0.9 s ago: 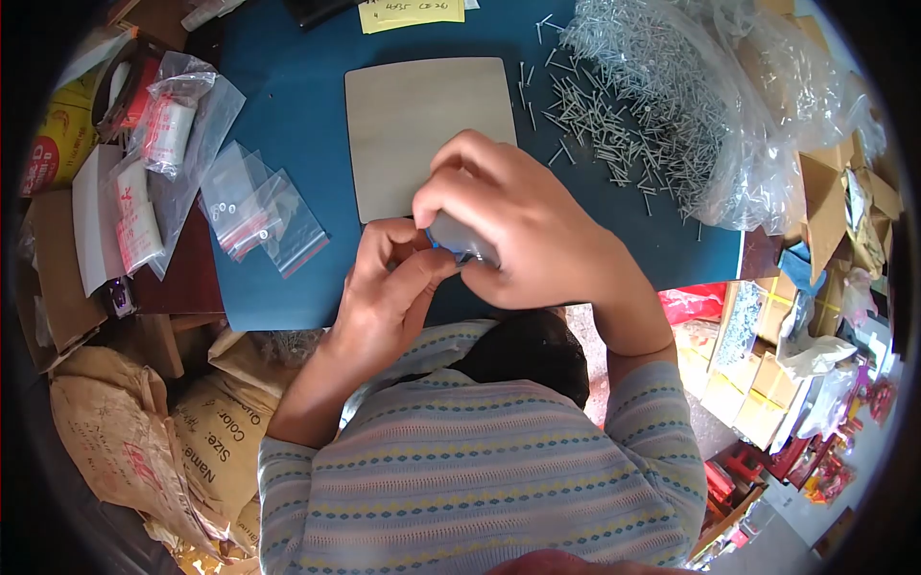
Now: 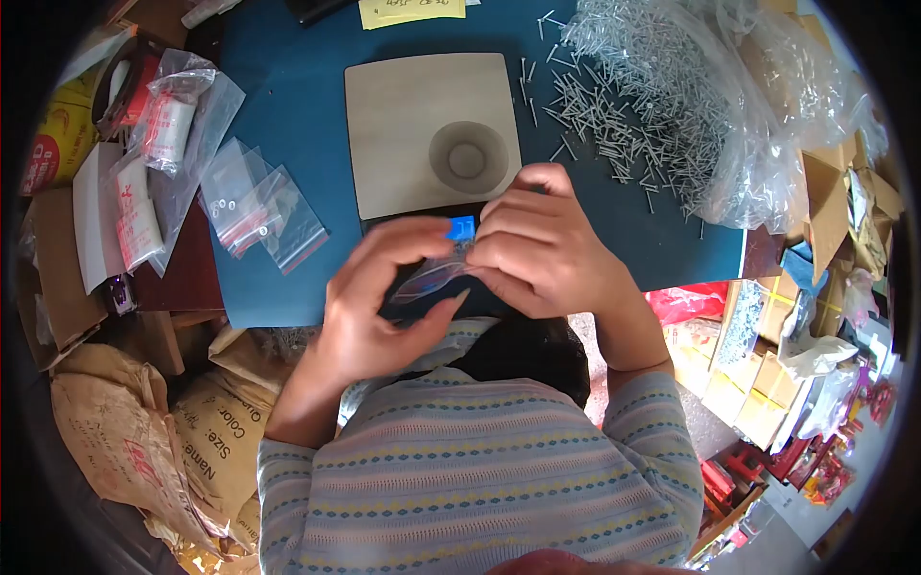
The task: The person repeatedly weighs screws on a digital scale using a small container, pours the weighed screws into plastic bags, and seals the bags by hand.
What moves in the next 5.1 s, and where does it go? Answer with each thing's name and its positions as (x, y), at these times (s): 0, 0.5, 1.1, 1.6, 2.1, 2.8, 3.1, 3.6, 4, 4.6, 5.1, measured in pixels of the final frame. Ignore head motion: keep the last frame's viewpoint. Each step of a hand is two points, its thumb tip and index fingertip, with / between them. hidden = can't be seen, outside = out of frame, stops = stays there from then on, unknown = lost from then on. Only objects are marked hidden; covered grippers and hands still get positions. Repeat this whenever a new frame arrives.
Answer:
small clear zip bag: (432, 277) (457, 292) (280, 347) hidden hidden hidden hidden hidden hidden hidden hidden
small clear zip bag: (288, 223) (288, 223) (288, 223) (288, 223) (288, 223) (298, 212) (305, 212) (309, 214) (417, 261) (487, 335) (463, 293)
handful of silver screws: hidden hidden hidden (568, 102) (569, 100) (462, 160) stops
left hand: (456, 290)/(445, 255) (439, 311)/(414, 311) (268, 353)/(260, 346) (285, 322)/(278, 300) (301, 316)/(294, 293) (304, 255)/(312, 229) (304, 253)/(310, 235) (282, 256)/(290, 236) (372, 281)/(392, 257) (485, 385)/(463, 374) (458, 349)/(453, 337)
right hand: (472, 266)/(484, 264) (481, 319)/(528, 297) (604, 190)/(647, 150) (560, 109)/(568, 84) (559, 114)/(551, 103) (597, 139)/(610, 109) (590, 140)/(589, 121) (608, 132)/(605, 123) (519, 148)/(512, 122) (505, 361)/(529, 340) (468, 207)/(482, 122)

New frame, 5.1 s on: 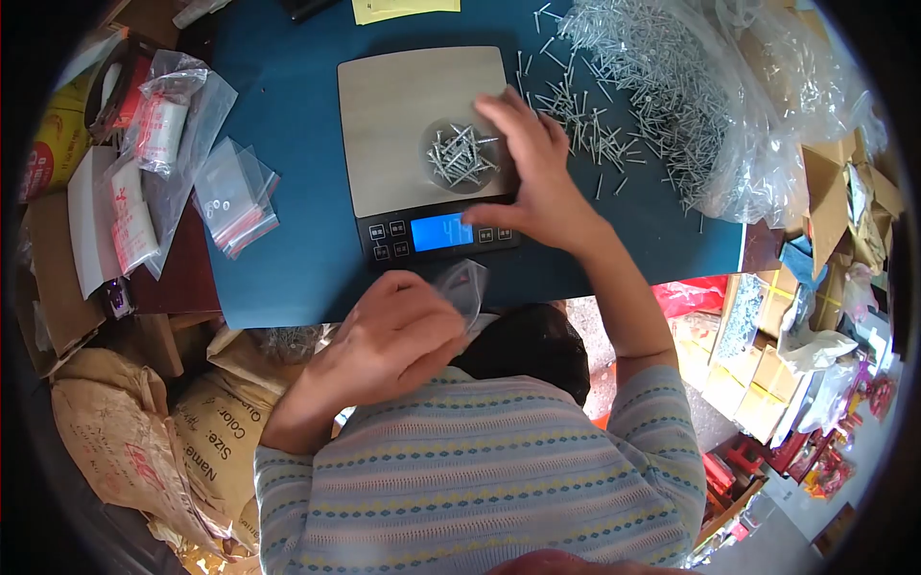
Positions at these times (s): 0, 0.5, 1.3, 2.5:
small translucent plastic cup: (462, 155) (467, 234) (459, 155) (459, 155)
small clear zip bag: (460, 292) (454, 259) (458, 275) (288, 340)
handful of silver screws: (459, 155) (458, 196) (457, 277) hidden
left hand: (456, 348)/(451, 336) (448, 280)/(461, 267) (442, 293)/(441, 280) (269, 352)/(261, 347)
right hand: (464, 203)/(478, 117) (488, 252)/(441, 228) (486, 265)/(492, 256) (587, 202)/(639, 157)

